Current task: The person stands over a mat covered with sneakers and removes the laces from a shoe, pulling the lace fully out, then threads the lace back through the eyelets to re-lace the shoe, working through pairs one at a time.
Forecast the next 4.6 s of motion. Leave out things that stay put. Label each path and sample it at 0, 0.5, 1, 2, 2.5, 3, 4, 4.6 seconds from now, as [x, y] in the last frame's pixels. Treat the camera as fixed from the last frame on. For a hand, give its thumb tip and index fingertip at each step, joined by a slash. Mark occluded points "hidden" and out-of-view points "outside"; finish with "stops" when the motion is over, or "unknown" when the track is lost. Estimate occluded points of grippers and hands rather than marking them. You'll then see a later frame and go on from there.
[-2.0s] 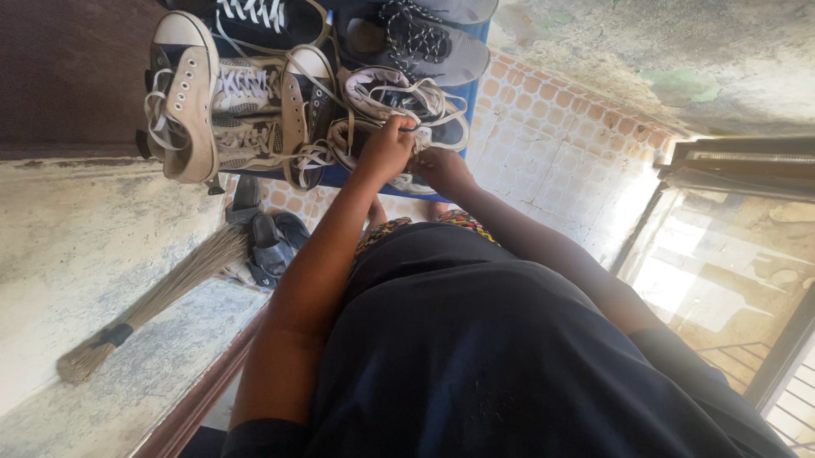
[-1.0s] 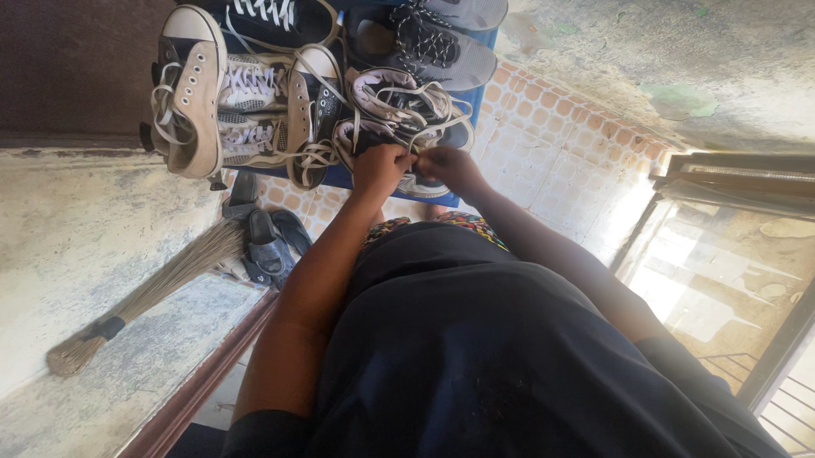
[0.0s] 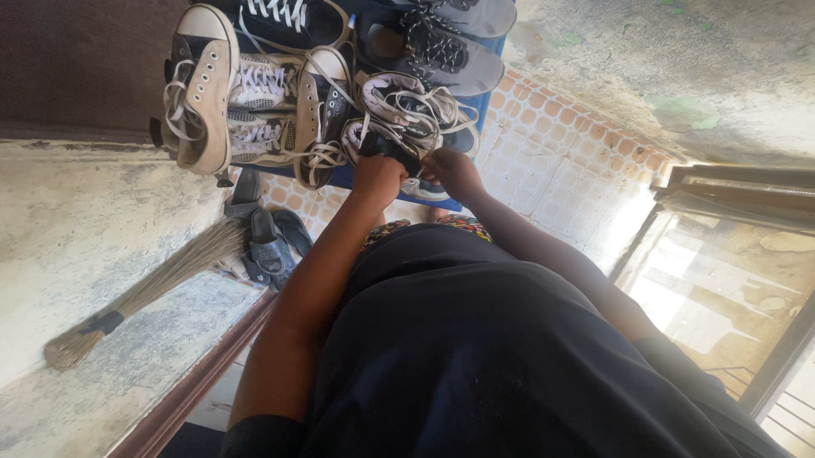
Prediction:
off-white shoelace: [427, 142] [436, 131] [425, 139] [409, 111] [429, 128] [403, 112] [288, 127] [279, 223]
left hand: [403, 178]/[405, 178] [416, 194]/[402, 179] [421, 157]/[415, 161] [395, 67]/[401, 75] [404, 177]/[406, 171] [427, 164]/[410, 113] [263, 182]/[223, 149] [187, 234]/[134, 217]
right hand: [428, 161]/[426, 165] [482, 97]/[470, 99] [429, 202]/[427, 185] [422, 181]/[426, 173] [422, 157]/[425, 159] [404, 156]/[399, 144] [431, 127]/[443, 112] [424, 165]/[424, 154]

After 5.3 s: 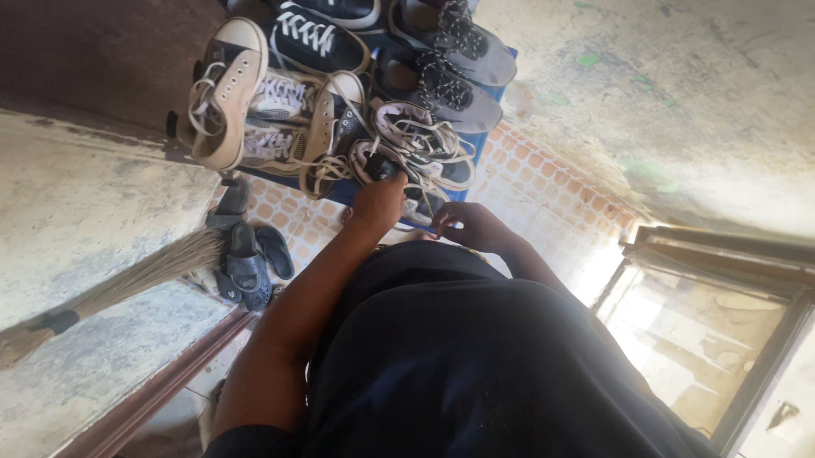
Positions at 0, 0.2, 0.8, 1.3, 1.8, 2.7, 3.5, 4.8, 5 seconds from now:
off-white shoelace: [422, 210] [435, 189] [429, 202] [437, 221] [466, 249] [435, 224] [443, 215] [471, 267] [455, 226]
left hand: [406, 194]/[404, 183] [415, 180]/[416, 169] [420, 185]/[418, 191] stops
right hand: [444, 230]/[439, 228] [458, 204]/[446, 199] [435, 219]/[434, 216] [458, 256]/[453, 250] [510, 263]/[511, 252] [443, 242]/[447, 239] [474, 248]/[480, 240] [529, 339]/[525, 344] [510, 298]/[514, 281]

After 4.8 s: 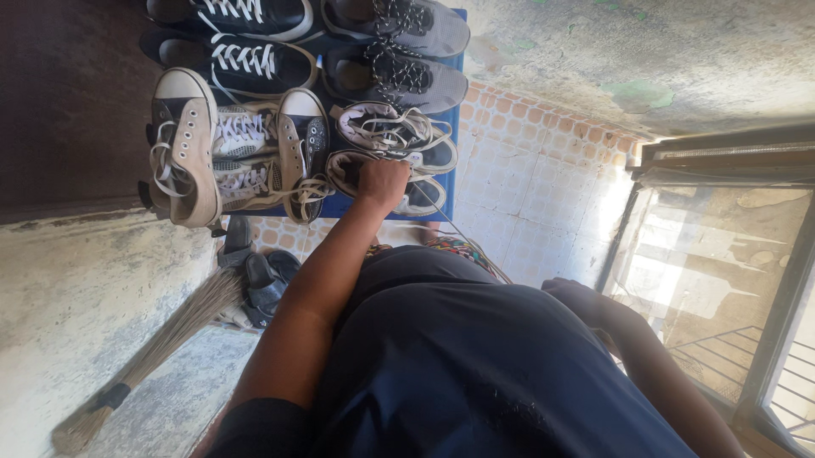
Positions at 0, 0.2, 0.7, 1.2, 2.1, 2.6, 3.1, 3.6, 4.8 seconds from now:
off-white shoelace: [469, 244] [441, 208] [414, 195] [420, 223] [507, 118] [373, 132] [388, 170] [336, 160] [359, 161]
left hand: [399, 174]/[399, 179] [398, 174]/[398, 179] [398, 175]/[398, 182] [403, 174]/[401, 178] [511, 183]/[517, 179] [283, 130]/[273, 86] [426, 213]/[398, 167] [308, 170]/[316, 147] [348, 164]/[364, 142]
right hand: [543, 301]/[541, 307] [514, 267]/[513, 249] [420, 196]/[421, 193] [445, 249]/[444, 246] [603, 180]/[479, 126] [479, 153]/[468, 143] [390, 185]/[380, 176] [420, 171]/[412, 155] [497, 166]/[488, 157]

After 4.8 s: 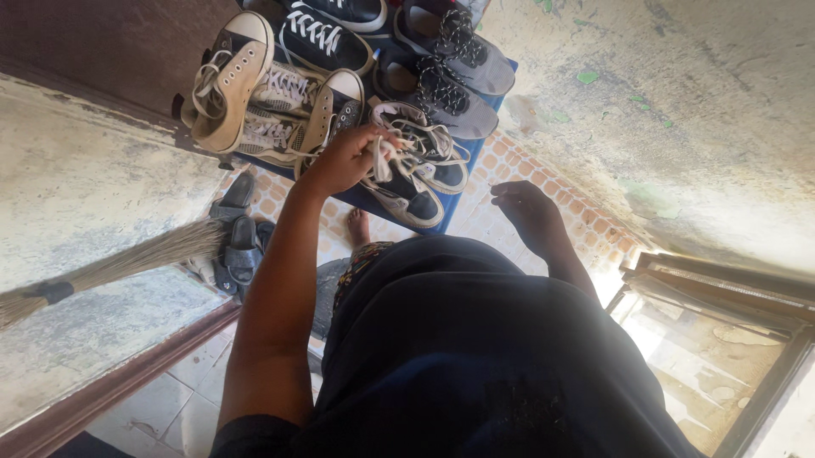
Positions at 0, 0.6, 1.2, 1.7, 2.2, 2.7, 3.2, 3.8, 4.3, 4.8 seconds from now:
off-white shoelace: [385, 160] [380, 172] [390, 145] [385, 178] [387, 183] [396, 165] stops
black speckled shoelace: [460, 39] [460, 39] [460, 39] [460, 39] [460, 39] [460, 39] [460, 39] [460, 39] [460, 39] [442, 13]
left hand: [377, 154]/[397, 140] [360, 166]/[362, 142] [377, 145]/[380, 129] [367, 167]/[374, 166] [369, 177]/[378, 166] [379, 145]/[375, 135] [408, 59]/[411, 45] [399, 46]/[393, 36] [376, 63]/[370, 54] [389, 77]/[384, 72]
right hand: [503, 203]/[498, 193] [504, 207]/[501, 199] [504, 211]/[500, 202] [499, 210]/[494, 200] [506, 211]/[502, 200] [474, 174]/[470, 164] [441, 98]/[442, 95] [475, 116]/[473, 111] [466, 76]/[460, 68] [413, 17]/[408, 5]

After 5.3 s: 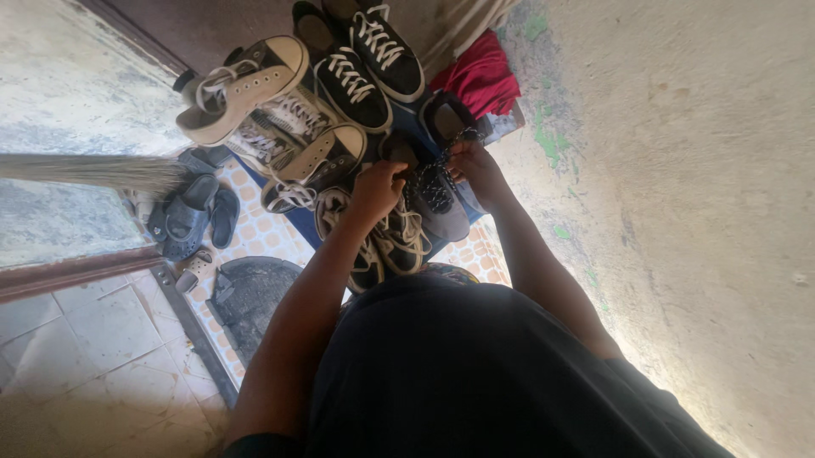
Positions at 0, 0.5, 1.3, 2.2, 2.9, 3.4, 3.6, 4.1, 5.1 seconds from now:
black speckled shoelace: [433, 190] [433, 190] [433, 190] [475, 185] [474, 189] [465, 186] [466, 190] [474, 182] [472, 179]
black speckled shoelace: [458, 145] [498, 145] [502, 159] [526, 160] stops
left hand: [403, 180]/[403, 166] [436, 177]/[436, 170] [483, 136]/[483, 134] [482, 159]/[474, 153] [471, 191]/[468, 189] [460, 195]/[455, 194] [477, 176]/[471, 186] [465, 165]/[468, 174] [464, 177]/[470, 172]
right hand: [456, 159]/[454, 150] [482, 171]/[486, 170] [489, 311]/[492, 300] [470, 302]/[472, 293] [482, 200]/[481, 196] [468, 196]/[466, 194] [454, 212]/[457, 209] [438, 230]/[440, 220] [499, 194]/[494, 184]

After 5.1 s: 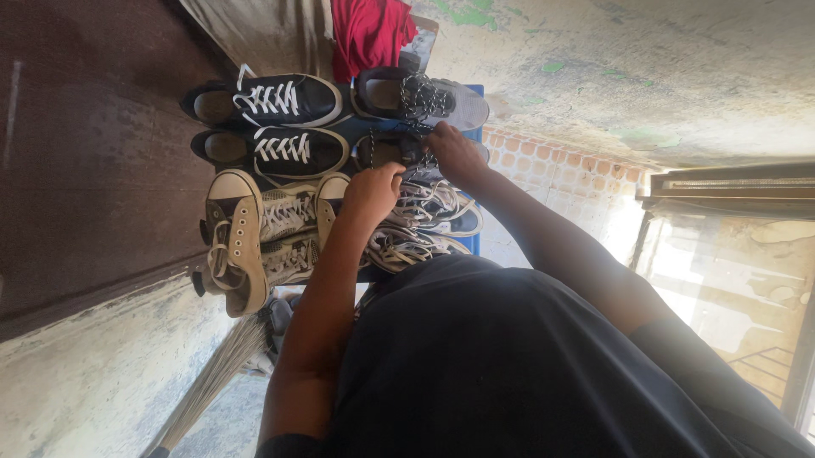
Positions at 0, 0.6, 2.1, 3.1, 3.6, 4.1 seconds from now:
black speckled shoelace: [415, 155] [427, 153] [429, 151] [422, 173] [432, 178] [435, 182]
left hand: [399, 179]/[400, 169] [421, 148]/[413, 149] [413, 131]/[415, 121] [432, 201]/[428, 196] [428, 162]/[422, 163] [440, 221]/[442, 212]
right hand: [439, 151]/[427, 149] [445, 153]/[441, 136] [451, 136]/[454, 106] [428, 165]/[427, 164] [435, 220]/[431, 215] [439, 178]/[431, 175]

